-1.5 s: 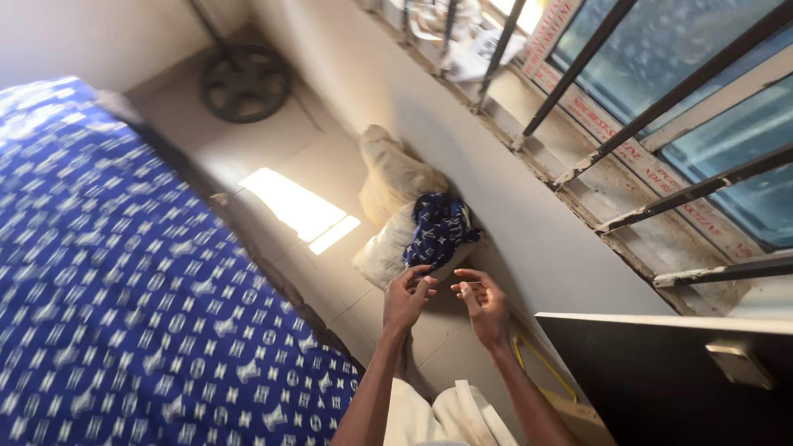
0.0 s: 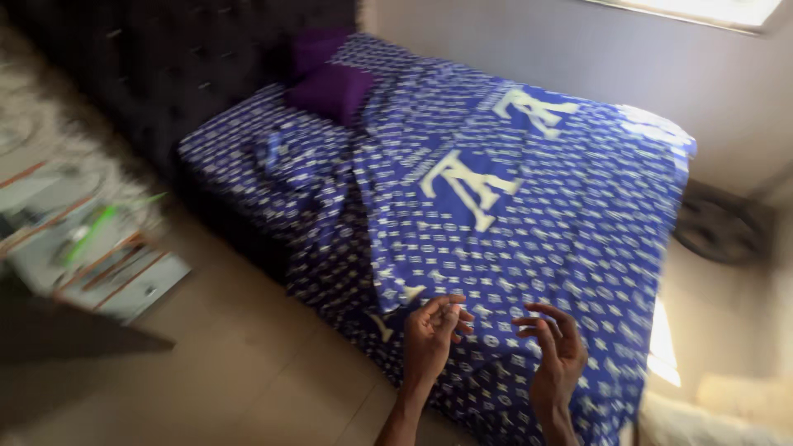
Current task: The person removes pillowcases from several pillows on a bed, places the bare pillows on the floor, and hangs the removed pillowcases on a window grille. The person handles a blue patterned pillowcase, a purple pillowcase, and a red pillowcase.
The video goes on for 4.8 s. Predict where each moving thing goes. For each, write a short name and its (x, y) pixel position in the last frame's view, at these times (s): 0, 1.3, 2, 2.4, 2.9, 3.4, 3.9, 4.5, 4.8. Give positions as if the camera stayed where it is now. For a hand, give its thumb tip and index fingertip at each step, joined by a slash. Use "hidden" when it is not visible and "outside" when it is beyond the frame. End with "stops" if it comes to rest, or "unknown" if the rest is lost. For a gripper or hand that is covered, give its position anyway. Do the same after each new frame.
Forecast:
blue patterned pillowcase: (291, 161) (291, 161) (291, 161) (293, 152) (297, 156) (287, 98) (308, 168) (307, 256) (307, 323)
left hand: (457, 303)/(466, 297) (225, 116)/(233, 117) (226, 82)/(233, 86) (248, 103)/(250, 105) (259, 107)/(263, 113) (220, 28)/(225, 30) (259, 134)/(282, 96) (273, 159)/(284, 163) (296, 221)/(307, 229)
right hand: (539, 318)/(532, 307) (250, 124)/(249, 125) (244, 96)/(245, 99) (256, 153)/(279, 144) (292, 118)/(297, 121) (257, 64)/(265, 53) (267, 110)/(283, 106) (275, 277)/(286, 277) (255, 375)/(271, 381)

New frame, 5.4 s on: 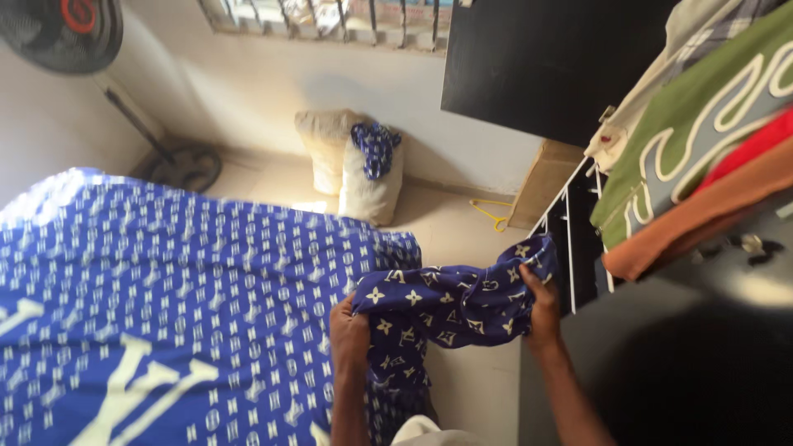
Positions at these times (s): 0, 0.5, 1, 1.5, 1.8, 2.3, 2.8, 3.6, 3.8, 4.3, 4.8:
blue patterned pillowcase: (440, 306) (445, 200) (435, 149) (408, 124) (392, 132) (389, 111) (371, 127) (371, 127) (371, 127) (371, 127) hidden
left hand: (370, 294)/(381, 288) (391, 157)/(402, 159) (397, 104)/(403, 102) (386, 67)/(386, 66) (374, 72)/(372, 75) (379, 71)/(357, 65) (376, 77)/(375, 79) (386, 74)/(376, 76) (382, 100)/(374, 101) (365, 206)/(359, 202) (353, 358)/(344, 352)
right hand: (527, 268)/(521, 264) (505, 152)/(501, 155) (475, 94)/(473, 99) (437, 75)/(436, 84) (411, 94)/(413, 100) (401, 81)/(409, 73) (398, 70)/(402, 68) (417, 48)/(408, 47) (410, 64)/(401, 64) (369, 140)/(361, 145) (328, 274)/(325, 286)

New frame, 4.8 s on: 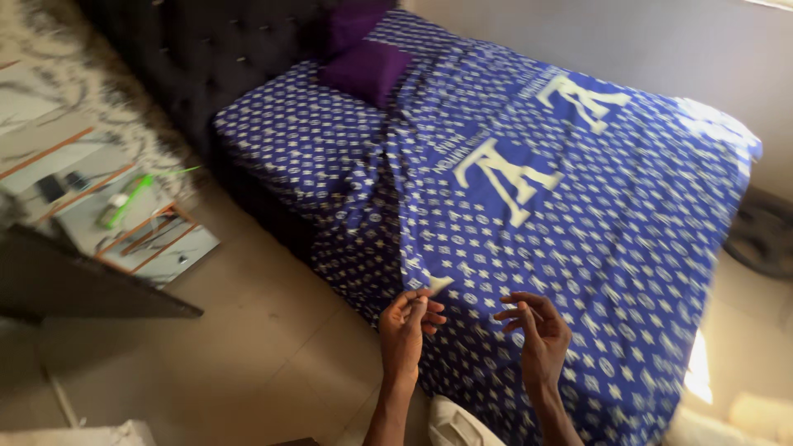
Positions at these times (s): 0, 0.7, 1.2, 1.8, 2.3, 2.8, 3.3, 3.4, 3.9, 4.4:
fuzzy purple pillowcase: (357, 21) (357, 21) (357, 21) (357, 21) (357, 21) (357, 21) (357, 21) (357, 21) (347, 16) (323, 36)
left hand: (424, 298)/(434, 294) (281, 189)/(292, 189) (205, 114)/(220, 118) (198, 49)/(210, 55) (229, 25)/(239, 32) (261, 9)/(269, 8) (309, 12)/(318, 11) (315, 9)/(323, 9) (311, 24)/(319, 29) (269, 35)/(268, 42)
right hand: (522, 301)/(511, 298) (350, 161)/(344, 169) (251, 104)/(249, 112) (234, 45)/(232, 50) (255, 24)/(254, 30) (276, 15)/(278, 20) (319, 18)/(323, 22) (324, 19)/(330, 20) (318, 1)/(326, 6) outside

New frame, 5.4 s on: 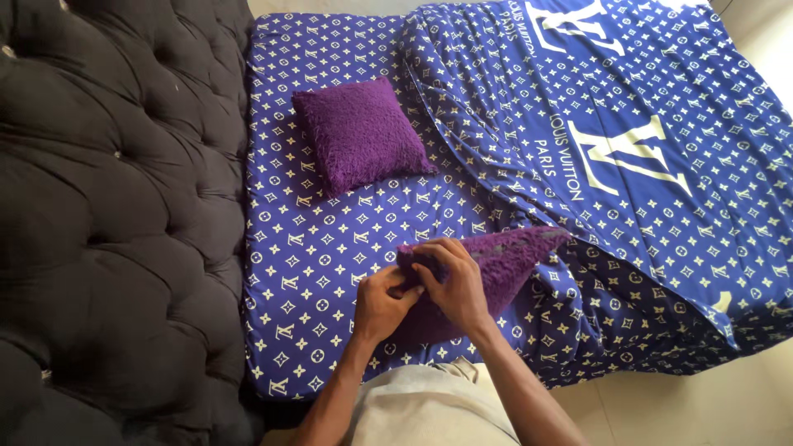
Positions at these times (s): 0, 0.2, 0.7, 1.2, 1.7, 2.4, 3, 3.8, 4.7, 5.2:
fuzzy purple pillowcase: (483, 279) (485, 277) (488, 274) (498, 276) (464, 298) (473, 288) (454, 305) (464, 311) (493, 290) (495, 280)
beige striped pillow: hidden hidden hidden hidden hidden hidden (438, 281) (406, 284) (447, 288) (455, 283)
left hand: (419, 283)/(414, 275) (405, 263)/(399, 262) (404, 264)/(403, 266) (418, 272)/(415, 271) (419, 276)/(418, 276) (407, 282)/(403, 280) (387, 279)/(384, 276) (479, 269)/(479, 255) (404, 208)/(401, 204) (428, 221)/(428, 217)
right hand: (415, 265)/(417, 246) (422, 269)/(421, 254) (419, 269)/(422, 262) (425, 277)/(431, 273) (451, 276)/(455, 274) (443, 286)/(448, 280) (501, 273)/(513, 270) (496, 276)/(500, 269) (547, 311)/(553, 324) (520, 292)/(537, 268)

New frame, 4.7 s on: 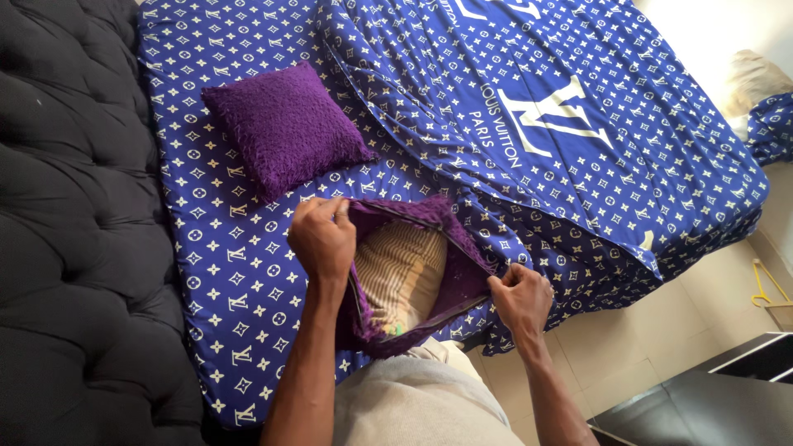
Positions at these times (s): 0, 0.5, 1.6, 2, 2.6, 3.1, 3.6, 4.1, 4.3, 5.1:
fuzzy purple pillowcase: (446, 266) (447, 255) (406, 297) (400, 323) (352, 260) (346, 268) (330, 246) (371, 281) (377, 287) (410, 256)
beige striped pillow: (399, 275) (406, 269) (409, 246) (394, 248) (323, 204) (336, 226) (336, 212) (354, 233) (342, 240) (321, 242)
left hand: (340, 201)/(337, 197) (368, 213)/(366, 207) (396, 270)/(400, 273) (380, 253)/(375, 258) (308, 187)/(304, 194) (301, 202)/(301, 215) (393, 261)/(414, 242) (340, 190)/(347, 175) (317, 182)/(314, 179) (262, 197)/(272, 200)
right hand: (498, 279)/(505, 291) (471, 265)/(485, 238) (431, 190)/(438, 199) (430, 220)/(434, 232) (366, 326)/(372, 299) (408, 300)/(410, 268) (409, 280)/(408, 256) (406, 279)/(421, 275) (420, 279)/(431, 290) (492, 226)/(471, 237)

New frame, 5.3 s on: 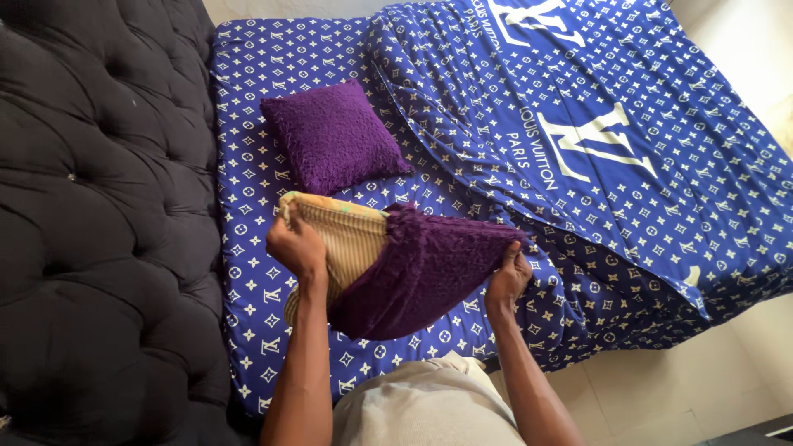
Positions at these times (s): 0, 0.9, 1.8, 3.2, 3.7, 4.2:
fuzzy purple pillowcase: (428, 273) (428, 273) (518, 279) (504, 264) stops
beige striped pillow: (344, 245) (316, 265) (245, 261) (394, 254) (370, 263) (361, 261)
left hand: (290, 203)/(295, 210) (262, 230)/(268, 233) (165, 277)/(177, 281) (343, 228)/(329, 221) (322, 235)/(306, 230) (309, 184)/(295, 187)
right hand: (518, 244)/(496, 243) (558, 242)/(538, 250) (625, 260)/(606, 268) (452, 236)/(449, 239) (417, 249)/(426, 258) (413, 256)/(429, 253)

